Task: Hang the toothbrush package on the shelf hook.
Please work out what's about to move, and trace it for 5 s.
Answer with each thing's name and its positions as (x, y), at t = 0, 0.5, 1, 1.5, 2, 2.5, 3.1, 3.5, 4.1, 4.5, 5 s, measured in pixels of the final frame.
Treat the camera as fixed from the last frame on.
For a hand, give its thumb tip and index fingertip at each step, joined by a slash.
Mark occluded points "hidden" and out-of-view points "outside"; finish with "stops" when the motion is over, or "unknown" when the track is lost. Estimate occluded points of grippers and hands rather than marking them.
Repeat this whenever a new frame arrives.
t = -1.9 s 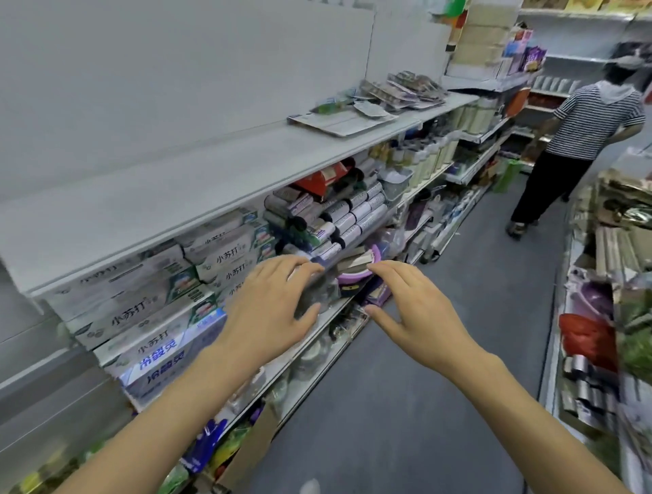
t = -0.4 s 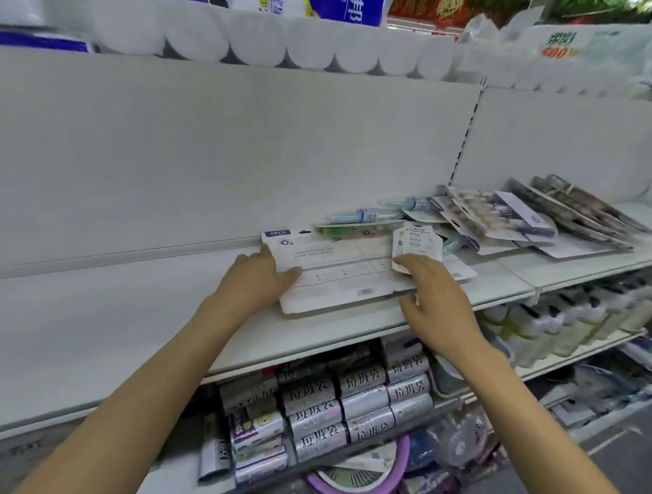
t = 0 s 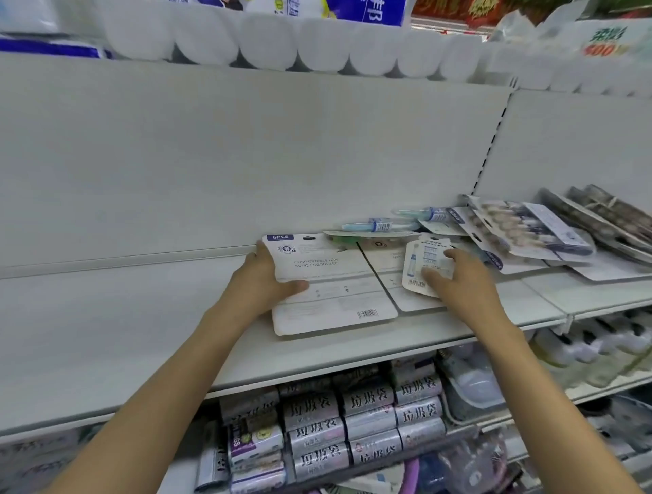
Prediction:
white six-pack of toothbrushes: (326, 283) (249, 289) (81, 318) outside hidden hidden hidden hidden hidden hidden hidden
yellow bear pack with green toothbrush: (428, 267) (419, 263) (265, 262) outside hidden hidden hidden hidden hidden hidden hidden
left hand: (305, 284)/(273, 247) (223, 291)/(221, 262) (67, 321)/(55, 279) outside unknown
right hand: (424, 271)/(445, 254) (424, 266)/(445, 224) (318, 265)/(312, 246) outside outside unknown

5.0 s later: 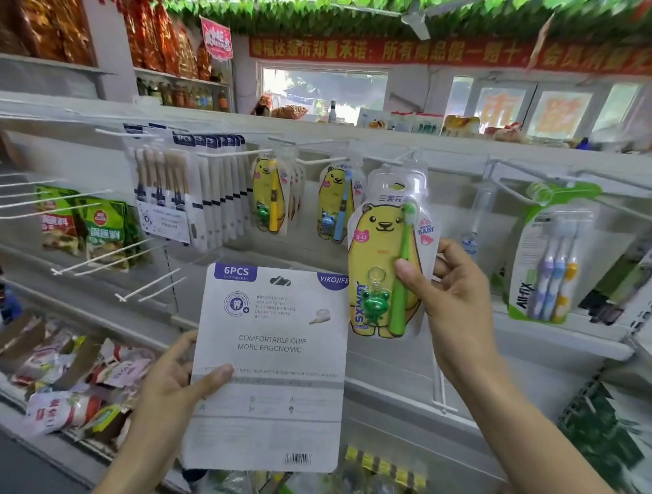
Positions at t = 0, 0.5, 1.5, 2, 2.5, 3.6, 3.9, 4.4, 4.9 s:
white six-pack of toothbrushes: (269, 367) (252, 343) (225, 311) (233, 317) (167, 274) (91, 313) (29, 281) outside (44, 183)
yellow bear pack with green toothbrush: (390, 255) (382, 245) (394, 220) (387, 222) stops
left hand: (235, 388)/(226, 331) (232, 350)/(227, 314) (206, 325)/(219, 296) (216, 323)/(215, 295) (178, 313)/(152, 281) (52, 361)/(43, 324) (19, 330)/(29, 311) (13, 267)/(34, 256) (59, 232)/(70, 222)
right hand: (399, 264)/(409, 243) (379, 253)/(393, 235) (395, 220)/(395, 214) (392, 276)/(406, 251) (204, 320)/(216, 273) (108, 307)/(143, 325) (87, 281)/(79, 280) (69, 212)/(75, 192) (103, 173)/(113, 161)

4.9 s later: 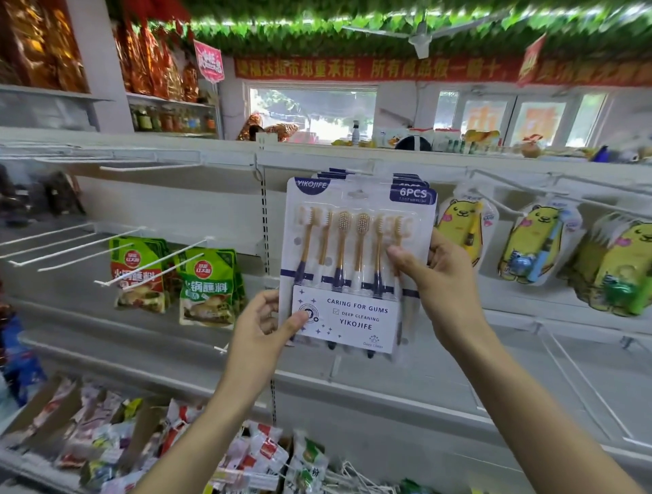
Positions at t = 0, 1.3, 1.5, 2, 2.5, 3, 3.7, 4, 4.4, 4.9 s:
white six-pack of toothbrushes: (354, 267) (361, 246) (363, 244) (358, 237) stops
left hand: (309, 317)/(296, 299) (322, 282)/(312, 272) (326, 276)/(315, 266) (317, 316)/(318, 277) (483, 456)/(490, 397) outside unknown
right hand: (391, 244)/(390, 227) (388, 225)/(389, 225) (389, 227)/(391, 229) (421, 323)/(430, 294) outside/(570, 448) outside unknown

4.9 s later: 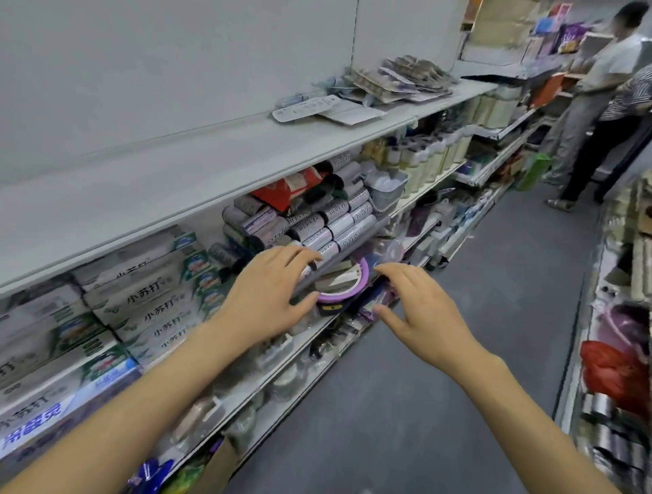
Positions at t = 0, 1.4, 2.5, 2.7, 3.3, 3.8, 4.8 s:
yellow bear pack with green toothbrush: (305, 109) (323, 101) (285, 87) (283, 84) (257, 89) (250, 121) outside
blue toothbrush in clear tube: (297, 99) (297, 99) (303, 100) (298, 101) (282, 73) (279, 110) (40, 462)
left hand: (318, 292)/(317, 260) (311, 113)/(310, 98) (285, 97)/(288, 98) (285, 95)/(287, 96) (268, 94)/(264, 89) (264, 122)/(257, 108) outside
right hand: (374, 306)/(376, 269) (362, 113)/(358, 98) (328, 94)/(319, 93) (323, 94)/(317, 88) (306, 64)/(306, 52) (289, 67)/(280, 60) outside

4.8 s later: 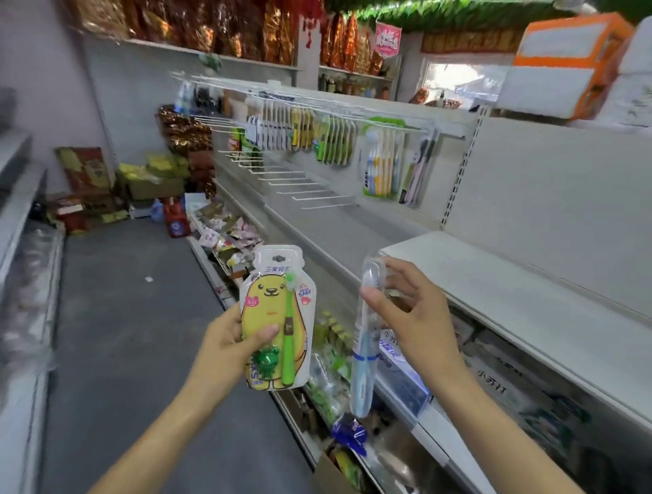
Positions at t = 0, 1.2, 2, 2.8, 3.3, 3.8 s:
yellow bear pack with green toothbrush: (277, 319) (202, 205) (225, 179) (264, 175) (268, 179) (269, 180)
blue toothbrush in clear tube: (368, 336) (241, 200) (250, 170) (290, 137) (292, 139) (305, 141)
left hand: (275, 330)/(277, 308) (201, 209)/(202, 200) (222, 181)/(227, 176) (259, 177)/(266, 175) (262, 181)/(270, 178) (263, 182)/(273, 179)
right hand: (364, 289)/(370, 263) (234, 177)/(239, 173) (254, 152)/(261, 149) (296, 119)/(302, 114) (301, 121)/(304, 119) (315, 123)/(318, 119)

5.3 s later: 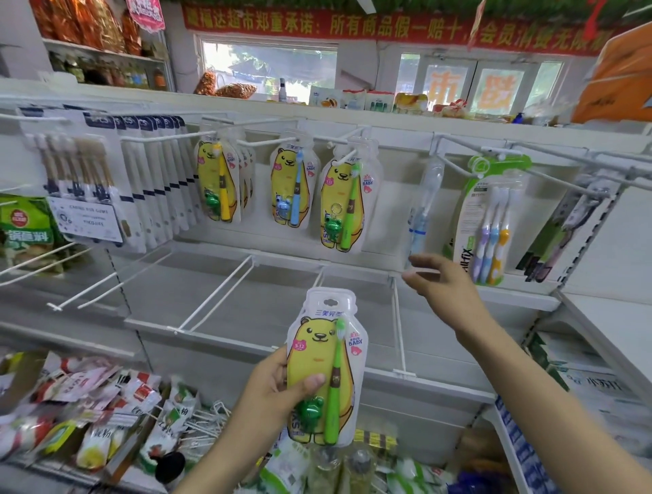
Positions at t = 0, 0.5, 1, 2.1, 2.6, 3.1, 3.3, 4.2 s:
yellow bear pack with green toothbrush: (325, 368) (320, 387) (296, 367) (308, 236) (319, 222) (334, 199) stops
left hand: (322, 383)/(325, 358) (325, 389)/(328, 362) (291, 427)/(295, 377) (310, 297)/(307, 262) (317, 272)/(316, 241) (330, 248)/(327, 229) (332, 245)/(330, 229) (357, 298)/(362, 262)
right hand: (403, 269)/(407, 254) (345, 341)/(345, 331) (336, 322)/(342, 307) (346, 200)/(347, 186) (352, 184)/(351, 175) (358, 171)/(360, 169) (358, 173)/(361, 177) (419, 306)/(429, 276)

